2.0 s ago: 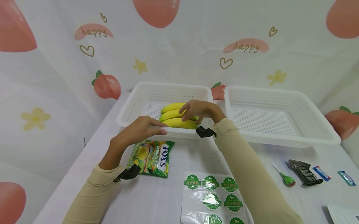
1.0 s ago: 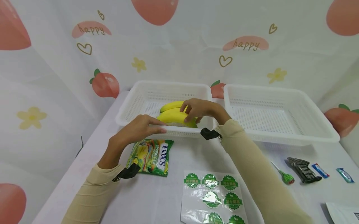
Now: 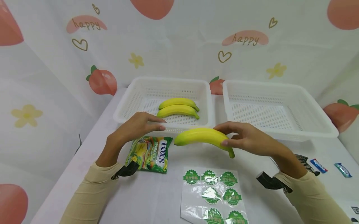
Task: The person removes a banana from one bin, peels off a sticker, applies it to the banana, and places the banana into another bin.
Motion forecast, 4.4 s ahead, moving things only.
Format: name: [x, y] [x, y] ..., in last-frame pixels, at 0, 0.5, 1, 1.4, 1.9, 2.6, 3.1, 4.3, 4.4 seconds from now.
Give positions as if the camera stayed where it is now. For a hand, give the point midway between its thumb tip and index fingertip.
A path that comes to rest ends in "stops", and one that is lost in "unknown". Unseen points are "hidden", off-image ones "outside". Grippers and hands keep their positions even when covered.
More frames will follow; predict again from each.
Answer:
yellow banana: [205, 136] [213, 150] [214, 148] stops
round green sticker: [191, 177] [191, 177] [191, 177] [191, 177] [191, 176] [192, 174] [196, 173] [206, 157] [207, 158]
left hand: [163, 126] [163, 126] [187, 145] [192, 176] [191, 176] [195, 172] [197, 171] [200, 164] [201, 163]
right hand: [216, 139] [221, 151] [222, 149] [221, 149] [221, 147] [200, 177] [197, 179] [212, 164] [213, 162]

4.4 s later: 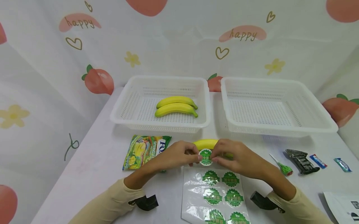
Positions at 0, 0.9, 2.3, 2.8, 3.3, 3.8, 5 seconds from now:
yellow banana: [212, 144] [215, 146] [213, 146] [213, 149] [213, 150] [214, 150] [215, 153]
round green sticker: [206, 157] [212, 143] [211, 145] [211, 148] [211, 150] stops
left hand: [200, 162] [209, 144] [209, 146] [209, 150] [208, 152] [208, 153] [236, 123]
right hand: [212, 160] [218, 143] [209, 148] [211, 151] stops

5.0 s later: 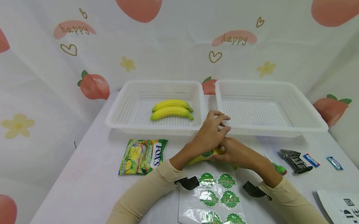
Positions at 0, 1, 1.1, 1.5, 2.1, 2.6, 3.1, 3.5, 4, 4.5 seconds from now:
yellow banana: [211, 155] [265, 122] [265, 114] [254, 101] [251, 114] [248, 120] stops
round green sticker: [208, 154] [264, 119] [265, 112] [253, 98] [249, 111] [246, 118] stops
left hand: [230, 125] [229, 125] [229, 125] [229, 125] [229, 126] [230, 126] [230, 126] [229, 126] [226, 136] [187, 128]
right hand: [209, 155] [271, 123] [272, 115] [260, 102] [256, 115] [255, 121] [253, 112] [246, 121] [243, 126] [243, 127]

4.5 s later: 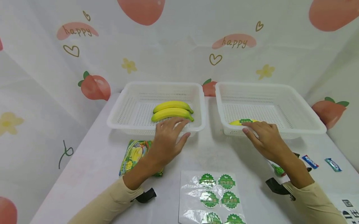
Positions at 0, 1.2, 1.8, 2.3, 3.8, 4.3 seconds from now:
yellow banana: [173, 113] [173, 113] [173, 113] [172, 113] [168, 106] [180, 104]
left hand: [188, 129] [177, 129] stops
right hand: [243, 128] [195, 109] [174, 101] [173, 108] [174, 108] [190, 109]

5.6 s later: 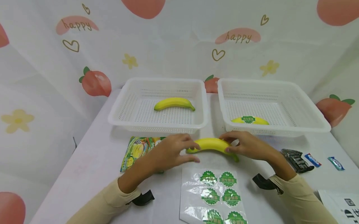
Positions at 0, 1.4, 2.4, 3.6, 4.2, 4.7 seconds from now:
round green sticker: [208, 178] [206, 172] [205, 168] [205, 152] [208, 143] [209, 142]
white sheet of green stickers: [210, 196] [205, 190] [207, 188] stops
left hand: [198, 157] [196, 170] [198, 167] [200, 156] [204, 141] [206, 141]
right hand: [221, 147] [210, 167] [210, 172] [210, 151] [214, 144] [215, 143]

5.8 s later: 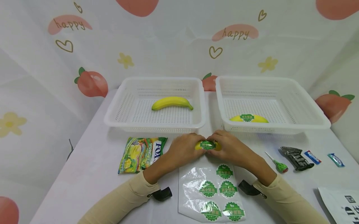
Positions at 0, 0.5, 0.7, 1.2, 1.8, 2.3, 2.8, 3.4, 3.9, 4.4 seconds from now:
yellow banana: [210, 146] [210, 147] [210, 148] [210, 148] [212, 150] [213, 151] [243, 145] [264, 98] [253, 96] [248, 106]
round green sticker: [208, 145] [207, 147] [206, 147] [207, 147] [208, 150] [209, 152] [244, 144] [264, 96] [252, 93] [246, 104]
left hand: [205, 147] [205, 148] [206, 150] [204, 150] [232, 126] [230, 122] stops
right hand: [206, 148] [208, 150] [208, 151] [210, 152] [207, 148] [211, 152] [246, 146] [268, 99] [256, 95] [250, 106]

